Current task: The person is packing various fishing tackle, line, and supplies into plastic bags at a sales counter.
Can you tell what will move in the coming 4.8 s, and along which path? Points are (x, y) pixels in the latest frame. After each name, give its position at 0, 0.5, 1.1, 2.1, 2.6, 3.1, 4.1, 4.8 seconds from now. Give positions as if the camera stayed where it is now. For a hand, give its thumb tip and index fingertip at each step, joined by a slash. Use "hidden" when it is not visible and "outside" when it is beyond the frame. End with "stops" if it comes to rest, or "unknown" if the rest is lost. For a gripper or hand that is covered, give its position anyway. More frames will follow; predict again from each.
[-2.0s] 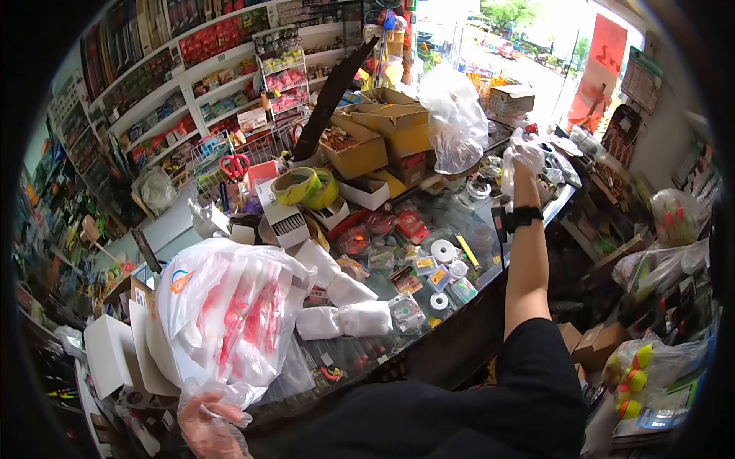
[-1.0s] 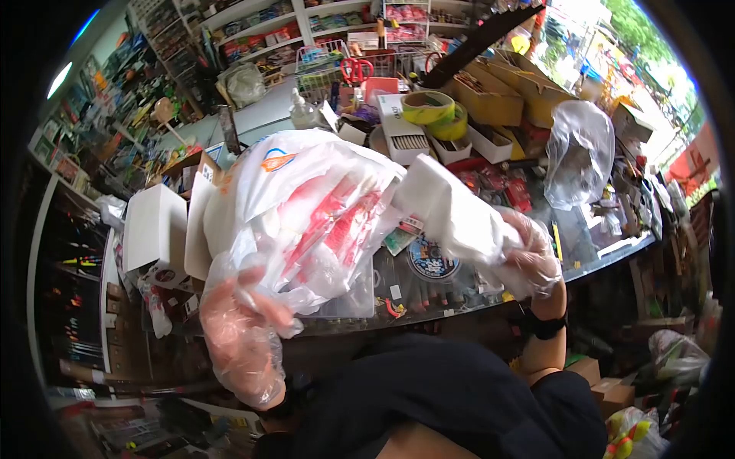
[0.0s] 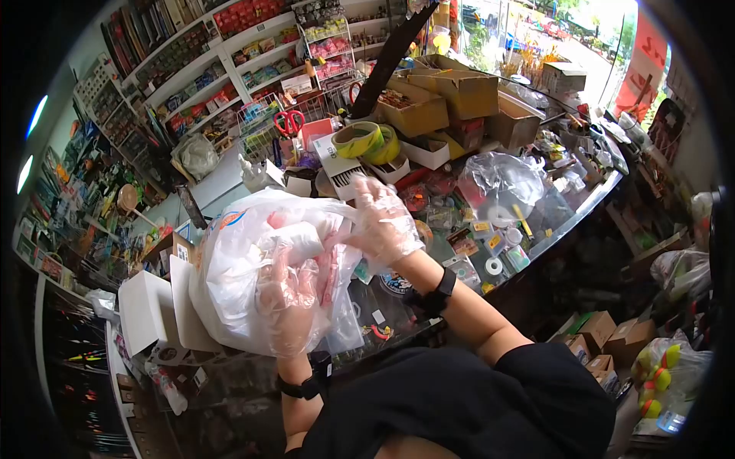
white plastic shopping bag with goods: (266, 270) (292, 259) (267, 213) outside outside (244, 457) outside (248, 401)
clear plastic bag: (502, 186) (502, 186) (502, 186) (501, 178) (436, 108) (224, 229) (237, 245) (237, 245)
left hand: (309, 264)/(290, 246) (339, 242)/(344, 237) (190, 136)/(196, 164) outside outside outside outside unknown
right hand: (348, 222)/(353, 182) (354, 270)/(349, 257) (513, 270)/(513, 263) (494, 186)/(490, 180) (459, 119)/(444, 102) (247, 239)/(226, 226) (304, 386)/(282, 350) (357, 280)/(362, 267)

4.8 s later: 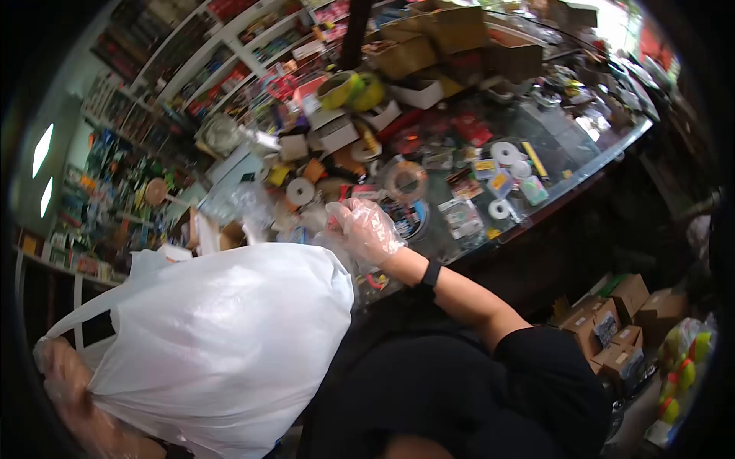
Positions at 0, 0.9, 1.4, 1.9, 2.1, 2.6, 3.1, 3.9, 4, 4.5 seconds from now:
white plastic shopping bag with goods: (224, 344) (273, 200) (289, 191) (256, 198) (280, 226) (356, 221) (362, 210) (384, 205) (380, 205) (350, 218)
left hand: (54, 361)/(47, 340) (142, 140)/(145, 148) (174, 113)/(170, 124) (143, 132)/(171, 105) (141, 152)/(161, 126) (265, 130)/(275, 134) (304, 183)/(313, 169) (372, 196)/(339, 158) (354, 205)/(329, 173) (256, 241)/(254, 227)
right hand: (338, 227)/(341, 214) (492, 147)/(506, 132) (477, 219)/(500, 171) (390, 158)/(394, 84) (226, 199)/(224, 106) (330, 167)/(334, 164) (273, 176)/(275, 167) (280, 201)/(276, 185) (282, 205)/(278, 187) (259, 214)/(265, 195)

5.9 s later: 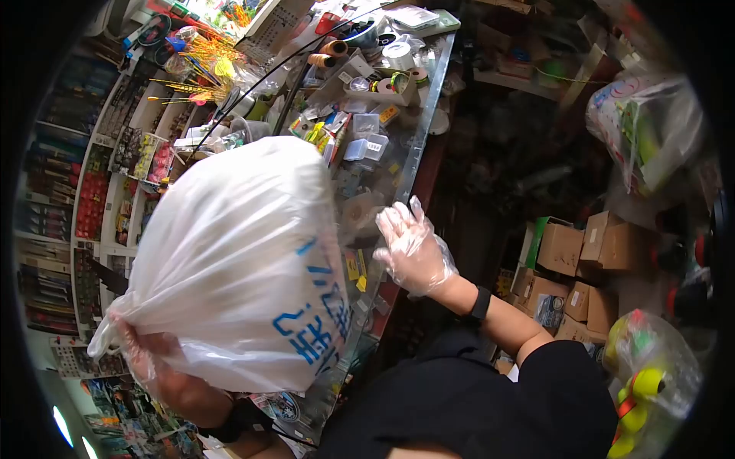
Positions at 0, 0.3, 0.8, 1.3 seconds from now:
white plastic shopping bag with goods: (239, 266) (208, 298) (223, 282) (326, 196)
left hand: (113, 319)/(122, 296) (90, 328)/(95, 308) (112, 312)/(109, 291) (259, 201)/(251, 188)
right hand: (376, 256)/(382, 212) (346, 260)/(351, 214) (325, 271)/(314, 243) (392, 200)/(401, 172)

